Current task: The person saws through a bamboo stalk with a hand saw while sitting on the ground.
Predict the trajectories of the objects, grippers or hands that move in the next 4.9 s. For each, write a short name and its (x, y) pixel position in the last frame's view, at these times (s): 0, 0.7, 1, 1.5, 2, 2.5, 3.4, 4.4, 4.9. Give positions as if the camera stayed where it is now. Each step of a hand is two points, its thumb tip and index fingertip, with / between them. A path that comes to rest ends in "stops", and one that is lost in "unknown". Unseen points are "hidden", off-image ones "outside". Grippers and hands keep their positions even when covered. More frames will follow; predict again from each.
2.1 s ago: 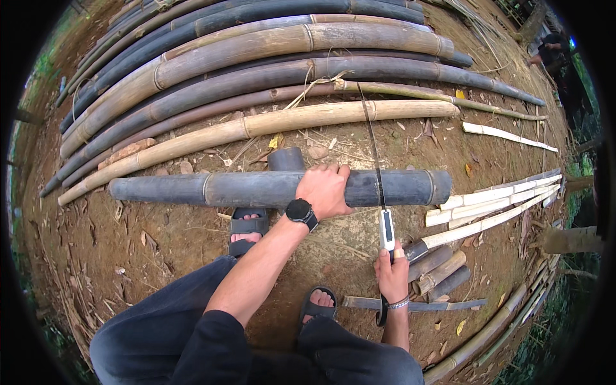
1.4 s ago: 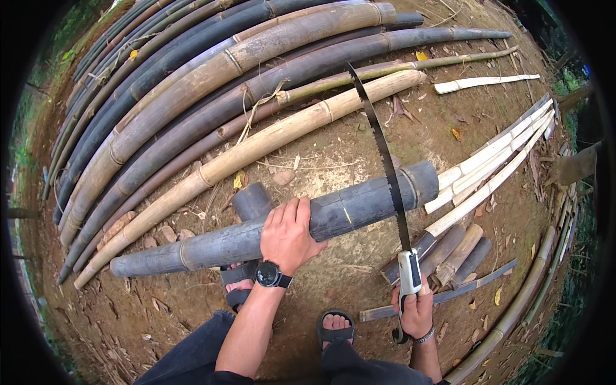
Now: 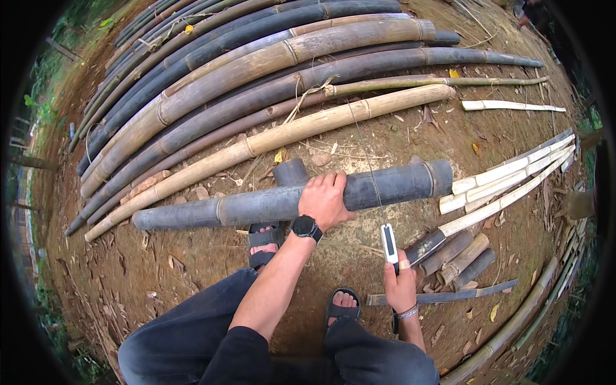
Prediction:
hand saw with white and black handle: (382, 212) (373, 201) (373, 202) (376, 206) (374, 200) (378, 190) (376, 199) (431, 216) (398, 224)
thick dark grey bamboo stalk: (293, 201) (298, 203) (298, 203) (296, 203) (290, 202) (290, 201) (290, 201) (305, 205) (302, 205)
right hand: (386, 260)/(389, 252) (380, 252)/(386, 241) (380, 254)/(386, 243) (381, 256)/(387, 245) (380, 250)/(385, 240) (384, 243)/(387, 238) (380, 248)/(385, 242) (427, 280)/(419, 266) (402, 277)/(399, 268)

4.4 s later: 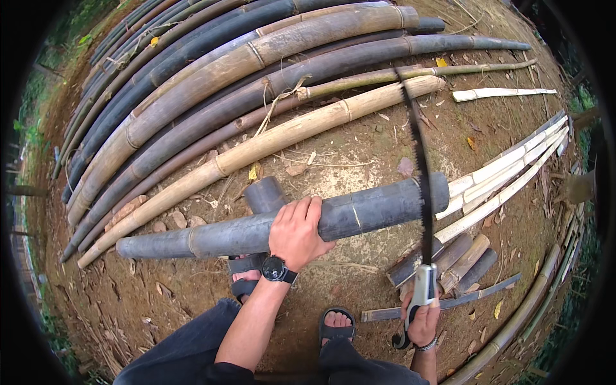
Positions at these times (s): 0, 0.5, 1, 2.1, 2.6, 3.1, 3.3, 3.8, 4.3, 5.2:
hand saw with white and black handle: (426, 231) (390, 242) (377, 245) (363, 214) (368, 240) (365, 221) (366, 229) (370, 240) (368, 224) (367, 231)
thick dark grey bamboo stalk: (283, 229) (280, 229) (280, 228) (270, 227) stops
left hand: (328, 237)/(319, 198) (328, 237)/(318, 196) (328, 237)/(318, 196) (332, 231)/(321, 192) (330, 233)/(317, 192) (334, 229)/(320, 193) (332, 234)/(320, 198) (333, 234)/(322, 195) (334, 229)/(319, 190) (329, 227)/(307, 194)
right hand: (423, 304)/(415, 286) (395, 302)/(393, 289) (388, 299)/(386, 289) (379, 273)/(383, 261) (379, 293)/(382, 281) (377, 280)/(379, 272) (377, 284)/(378, 279) (380, 290)/(383, 281) (378, 276)/(382, 270) (386, 282)/(390, 277)

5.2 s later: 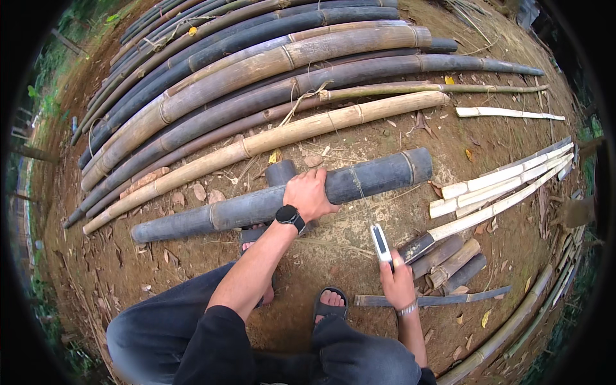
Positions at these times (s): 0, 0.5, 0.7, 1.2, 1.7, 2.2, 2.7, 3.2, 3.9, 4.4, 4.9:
hand saw with white and black handle: (369, 215) (378, 218) (373, 213) (374, 202) (365, 198) (429, 202) (437, 217) (429, 218) (372, 226) (376, 222) (374, 217)
thick dark grey bamboo stalk: (283, 201) (285, 201) (281, 202) (286, 201) (282, 210) (289, 210) (297, 209) (298, 207) (293, 209) (286, 209) (282, 211)
left hand: (336, 208)/(320, 178) (341, 203)/(326, 169) (339, 206)/(325, 171) (344, 206)/(328, 168) (339, 215)/(326, 178) (342, 217)/(328, 181) (345, 224)/(328, 183) (333, 203)/(313, 175) (334, 220)/(320, 185) (341, 215)/(323, 183) (338, 213)/(318, 185)
right hand: (381, 261)/(385, 259) (386, 265)/(389, 262) (383, 261)/(388, 258) (383, 250)/(387, 249) (379, 244)/(381, 246) (418, 271)/(416, 252) (424, 279)/(431, 257) (421, 273)/(423, 260) (375, 271)/(391, 261) (380, 268)/(398, 261) (381, 264)/(399, 257)

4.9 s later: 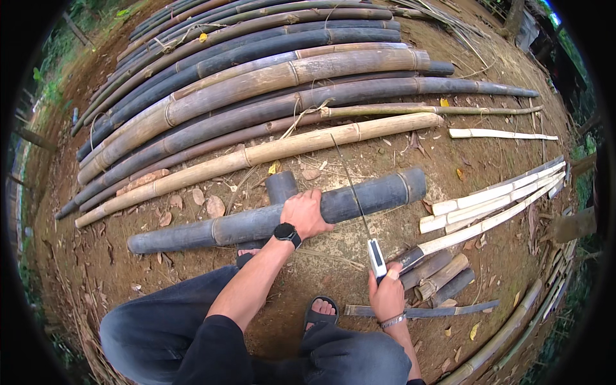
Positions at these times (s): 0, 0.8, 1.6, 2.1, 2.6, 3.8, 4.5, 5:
hand saw with white and black handle: (367, 229) (372, 233) (369, 227) (373, 224) (368, 245) (351, 224) (366, 228) (368, 229)
thick dark grey bamboo stalk: (279, 219) (277, 218) (276, 217) (276, 217) (277, 220) (262, 209) (274, 205) (280, 212)
left hand: (333, 224)/(314, 197) (335, 224)/(317, 198) (333, 225)/(315, 197) (337, 223)/(317, 196) (334, 231)/(322, 199) (329, 223)/(306, 187) (341, 223)/(323, 188) (338, 230)/(319, 201)
right hand: (372, 274)/(389, 267) (376, 275)/(393, 269) (377, 273)/(393, 268) (378, 270)/(394, 264) (369, 283)/(386, 278) (352, 265)/(363, 266) (369, 268)/(379, 270) (370, 274)/(377, 276)

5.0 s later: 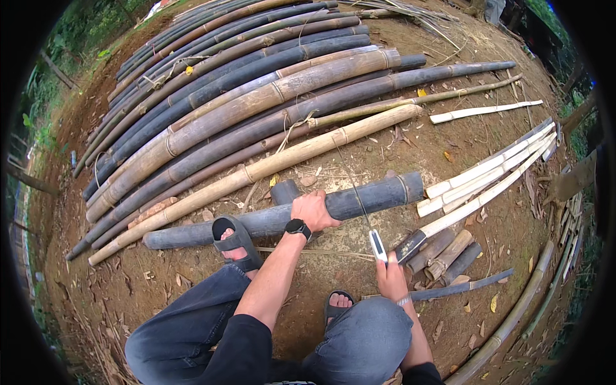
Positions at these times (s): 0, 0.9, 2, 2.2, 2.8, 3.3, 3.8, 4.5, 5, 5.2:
hand saw with white and black handle: (368, 219) (378, 227) (378, 236) (370, 228) (366, 211) (366, 227) (374, 244) (381, 226) (383, 225) (375, 206)
thick dark grey bamboo stalk: (286, 218) (284, 216) (290, 213) (288, 214) (309, 209) (306, 205) (300, 208) (285, 212) stops
left hand: (341, 225)/(319, 202) (344, 219)/(323, 196) (347, 219)/(327, 196) (341, 219)/(322, 198) (344, 218)/(325, 194) (340, 218)/(320, 190) (340, 218)/(320, 190) (345, 214)/(325, 190) (349, 215)/(327, 195) (347, 214)/(324, 196)
right hand: (377, 260)/(385, 262) (388, 266)/(394, 268) (380, 271)/(391, 272) (374, 260)/(386, 262) (372, 252)/(386, 256) (375, 263)/(386, 270) (380, 275)/(391, 282) (390, 266)/(398, 270) (388, 256)/(394, 258) (384, 244)/(389, 248)

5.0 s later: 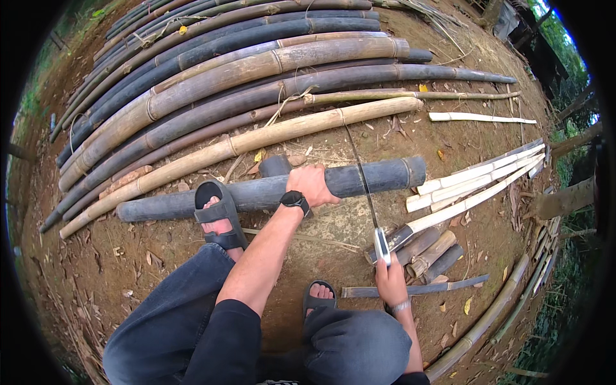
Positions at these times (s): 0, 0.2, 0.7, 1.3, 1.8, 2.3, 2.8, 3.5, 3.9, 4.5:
hand saw with white and black handle: (373, 217) (367, 196) (374, 214) (373, 215) (372, 204) (366, 193) (379, 223) (376, 233) (373, 228) (361, 186)
right hand: (377, 250)/(381, 252) (373, 237)/(376, 241) (373, 247)/(379, 253) (374, 249)/(378, 254) (373, 246)/(378, 248) (373, 237)/(377, 242) (380, 254)/(382, 260) (375, 262)/(379, 266) (372, 264)/(378, 268) (364, 228)/(374, 236)

